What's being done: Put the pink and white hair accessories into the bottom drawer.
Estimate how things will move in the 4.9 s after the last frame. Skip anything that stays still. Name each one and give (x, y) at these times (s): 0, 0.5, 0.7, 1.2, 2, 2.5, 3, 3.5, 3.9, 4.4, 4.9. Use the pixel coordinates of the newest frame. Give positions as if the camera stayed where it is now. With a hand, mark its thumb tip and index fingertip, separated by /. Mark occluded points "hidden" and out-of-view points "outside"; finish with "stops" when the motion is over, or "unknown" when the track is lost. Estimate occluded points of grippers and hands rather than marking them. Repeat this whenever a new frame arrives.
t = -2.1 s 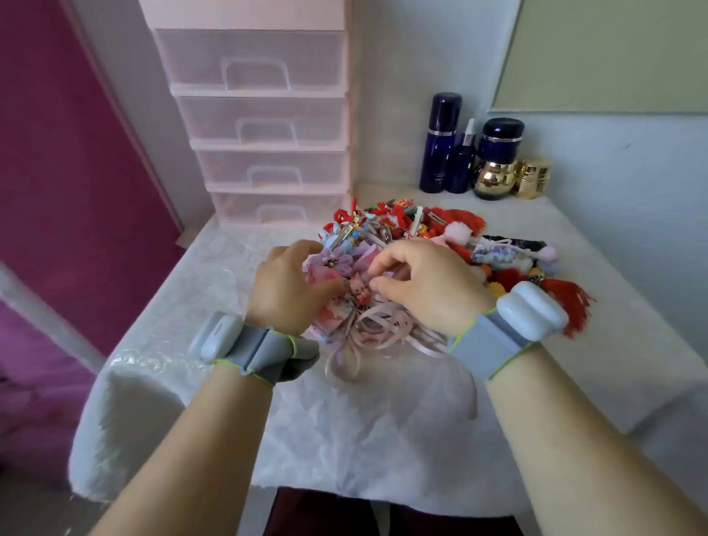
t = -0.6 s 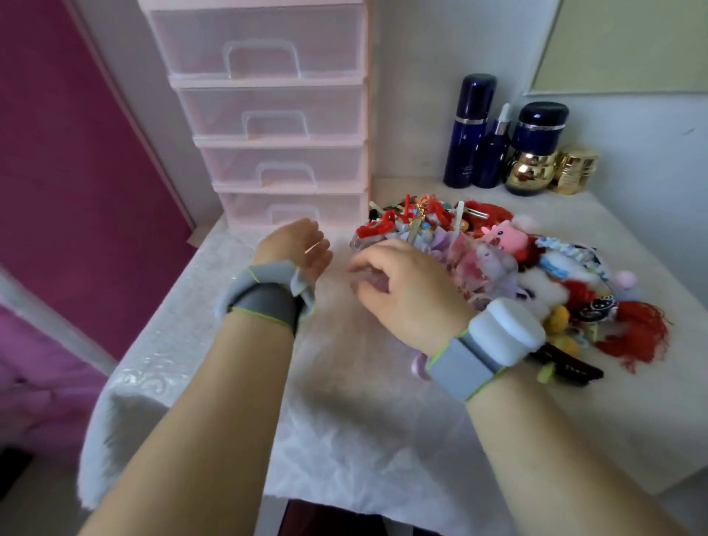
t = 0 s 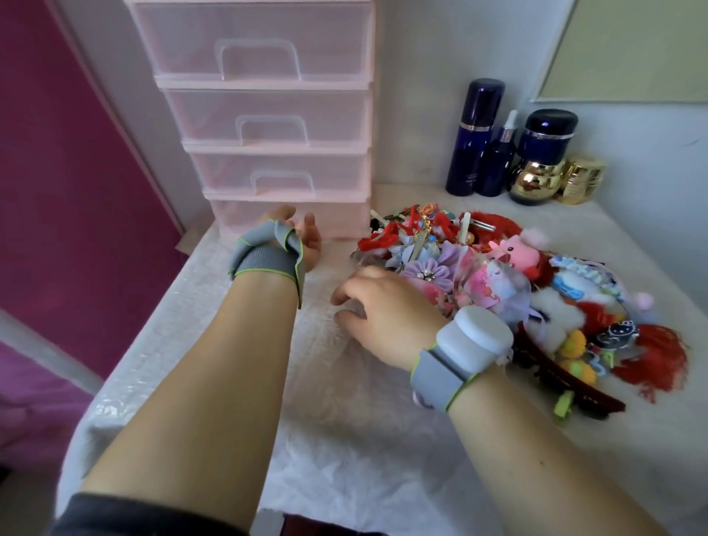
clear plastic drawer: (290, 219) (283, 228) (278, 242) (276, 267) (267, 264) stops
pink and lilac ribbon bows: (470, 282) (470, 282) (470, 282) (470, 282) (470, 282) (505, 289) (459, 261) (492, 257) (604, 220) (475, 281) (440, 272)
left hand: (296, 209)/(301, 212) (289, 215)/(294, 237) (282, 231)/(286, 252) (279, 267)/(285, 284) (484, 311)/(499, 297) (497, 274)/(508, 228) (456, 242)/(459, 238) (416, 246)/(414, 233) (459, 298)/(434, 254) (445, 307)/(425, 292) (432, 285)/(419, 250)
right hand: (334, 303)/(328, 290) (354, 302)/(347, 294) (363, 303)/(361, 294) (388, 305)/(383, 296) (555, 318)/(533, 303) (586, 290)/(558, 277) (529, 259)/(514, 249) (499, 281)/(520, 258) (594, 241)/(640, 239) (477, 303)/(499, 289) (447, 292)/(471, 279)

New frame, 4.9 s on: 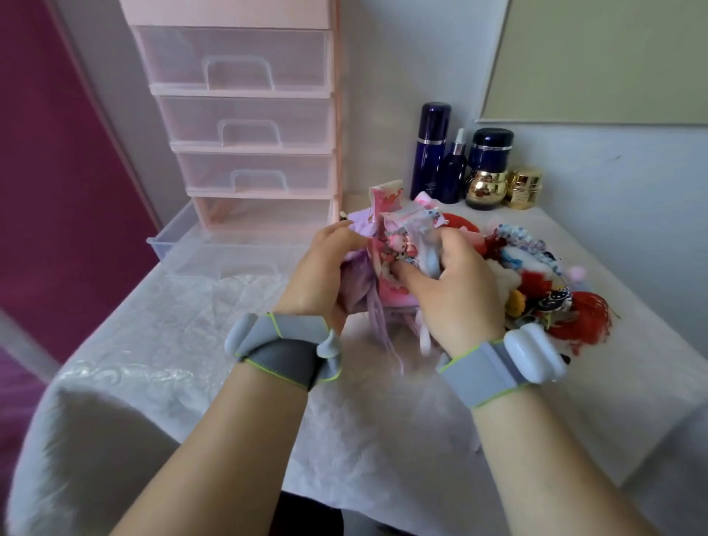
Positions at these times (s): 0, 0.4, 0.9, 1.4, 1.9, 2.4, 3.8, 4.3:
pink and lilac ribbon bows: (393, 245) (347, 215) (242, 134) (246, 190) (276, 228) (231, 220) (270, 225) (270, 225)
pale blue ribbon bow: (381, 246) (379, 251) (376, 258) (348, 253) (341, 239) (364, 237) (364, 237) (393, 264)
left hand: (378, 242)/(373, 225) (346, 211)/(318, 191) (242, 120)/(232, 112) (244, 191)/(225, 182) (281, 199)/(282, 192) (299, 220)/(308, 220) (382, 227)/(387, 219) (407, 277)/(404, 254)
right hand: (396, 257)/(415, 244) (351, 274)/(375, 223) (377, 273)/(392, 277) (338, 205)/(340, 217) (314, 193)/(316, 180) (389, 212)/(381, 192) (410, 199)/(411, 176) (421, 225)/(412, 213)

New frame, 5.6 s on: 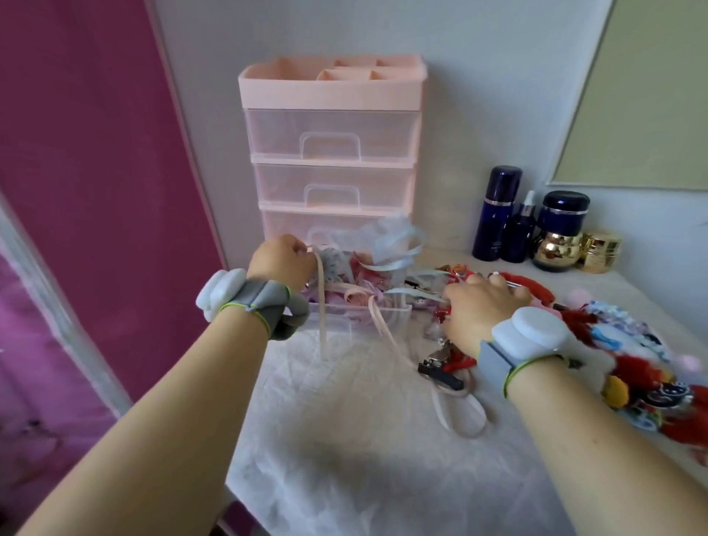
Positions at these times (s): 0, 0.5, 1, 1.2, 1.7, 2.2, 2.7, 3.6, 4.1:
pink and lilac ribbon bows: (352, 282) (352, 282) (332, 297) (322, 290) (334, 301) (308, 285) (312, 288) (341, 295) (353, 288)
pale blue ribbon bow: (337, 260) (352, 257) (330, 269) (327, 264) (340, 280) (320, 264) (320, 264) (341, 279) (328, 265)
left hand: (308, 252)/(305, 249) (350, 287)/(341, 282) (317, 285)/(320, 268) (311, 268)/(319, 251) (337, 280)/(341, 276) (382, 351)/(407, 321) (389, 285)/(385, 294) (333, 275)/(322, 263) (354, 286)/(363, 275)
right hand: (438, 313)/(442, 292) (367, 283)/(363, 250) (343, 287)/(337, 271) (347, 278)/(338, 271) (350, 282)/(342, 281) (399, 294)/(394, 296) (374, 321)/(372, 321) (354, 279)/(356, 278) (387, 289)/(384, 273)

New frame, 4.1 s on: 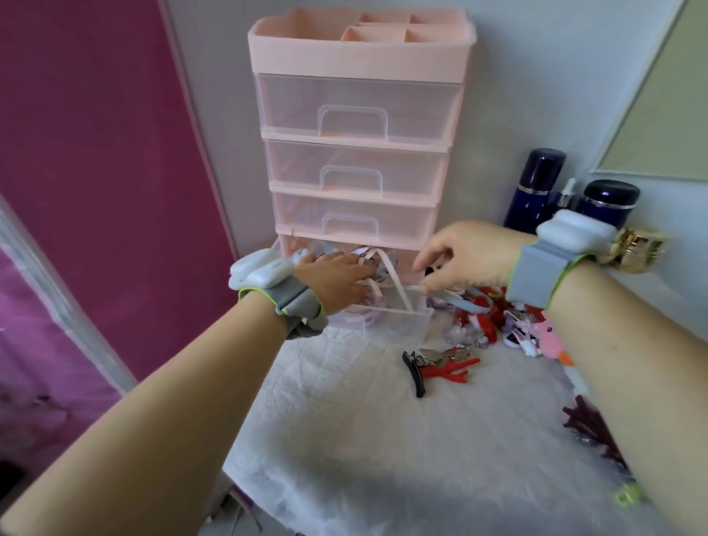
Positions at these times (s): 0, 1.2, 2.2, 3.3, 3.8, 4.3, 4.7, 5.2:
clear plastic drawer: (354, 313) (354, 313) (343, 292) (335, 277) (347, 275) (342, 278) (344, 270) (352, 272)
pink and lilac ribbon bows: (371, 285) (342, 282) (342, 282) (332, 265) (348, 260) (344, 266) hidden hidden
left hand: (370, 280)/(379, 267) (347, 254)/(358, 245) (322, 276)/(324, 283) (311, 231)/(311, 238) (335, 255)/(334, 261) (324, 243)/(335, 243) (358, 255)/(350, 274) (352, 254)/(355, 250)
right hand: (408, 291)/(405, 270) (428, 228)/(407, 227) (352, 282)/(358, 271) (368, 270)/(359, 265) (355, 268)/(353, 261) (354, 278)/(355, 275) (357, 273)/(360, 265) (352, 270)/(355, 260)

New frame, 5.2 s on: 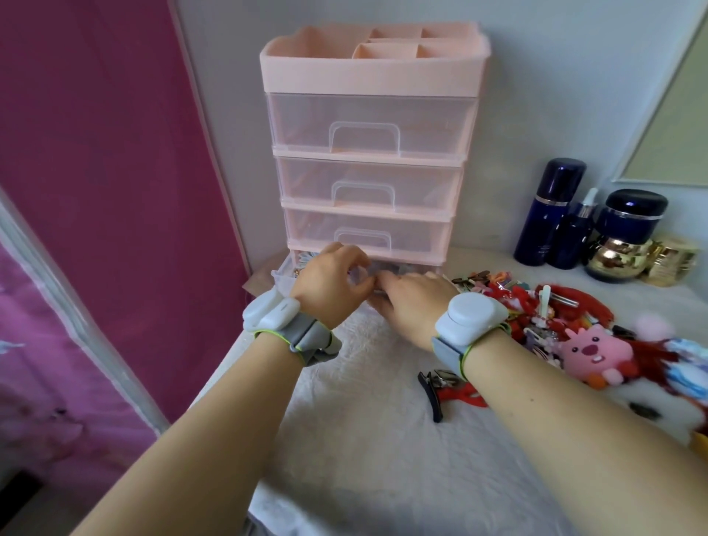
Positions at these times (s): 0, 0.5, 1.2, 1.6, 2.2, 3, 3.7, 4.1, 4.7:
clear plastic drawer: (365, 287) (360, 284) (366, 286) (364, 286) (361, 286) (360, 280) (364, 270) (364, 269) (373, 275)
left hand: (366, 270)/(368, 265) (368, 276)/(376, 283) (358, 279)/(366, 272) (359, 272)/(346, 263) (339, 276)/(321, 232) (309, 266)/(304, 224) (323, 263)/(305, 234) (317, 252)/(301, 237) (323, 260)/(303, 248)
right hand: (366, 286)/(368, 275) (369, 278)/(377, 285) (374, 276)/(374, 272) (378, 275)/(384, 280) (378, 290)/(403, 278) (384, 291)/(428, 253) (410, 279)/(435, 254) (414, 274)/(435, 262) (423, 278)/(441, 265)

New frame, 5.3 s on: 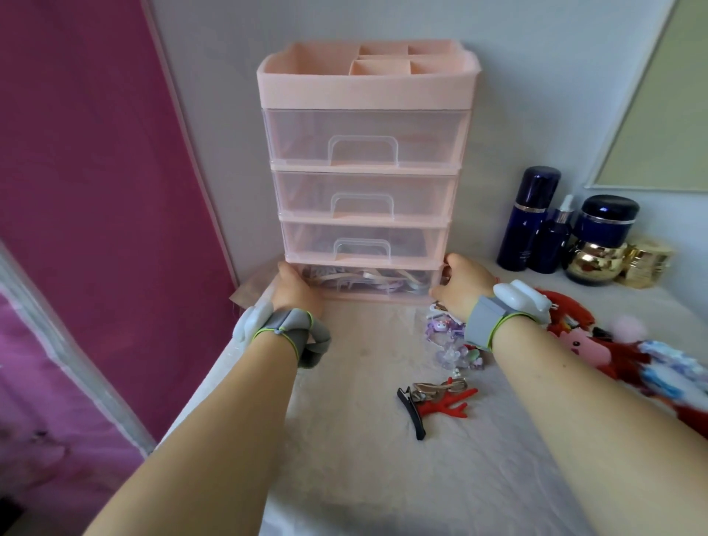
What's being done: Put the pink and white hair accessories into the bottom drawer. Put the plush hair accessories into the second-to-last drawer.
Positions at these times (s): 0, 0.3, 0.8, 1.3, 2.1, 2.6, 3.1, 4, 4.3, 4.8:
clear plastic drawer: (364, 243) (364, 243) (364, 243) (364, 243) (364, 243) (359, 247) (354, 251) (364, 285) stops
left hand: (298, 281)/(288, 273) (314, 288)/(296, 281) (389, 297)/(368, 268) (462, 353)/(467, 326) (407, 302)/(407, 287) unknown
right hand: (433, 286)/(439, 273) (432, 290)/(438, 279) (477, 286)/(469, 267) (545, 345)/(528, 332) (440, 333)/(426, 325) (442, 308)/(431, 304) (458, 322)/(447, 316) (512, 343)/(500, 337) (552, 353)/(545, 351) (662, 346)/(667, 316)

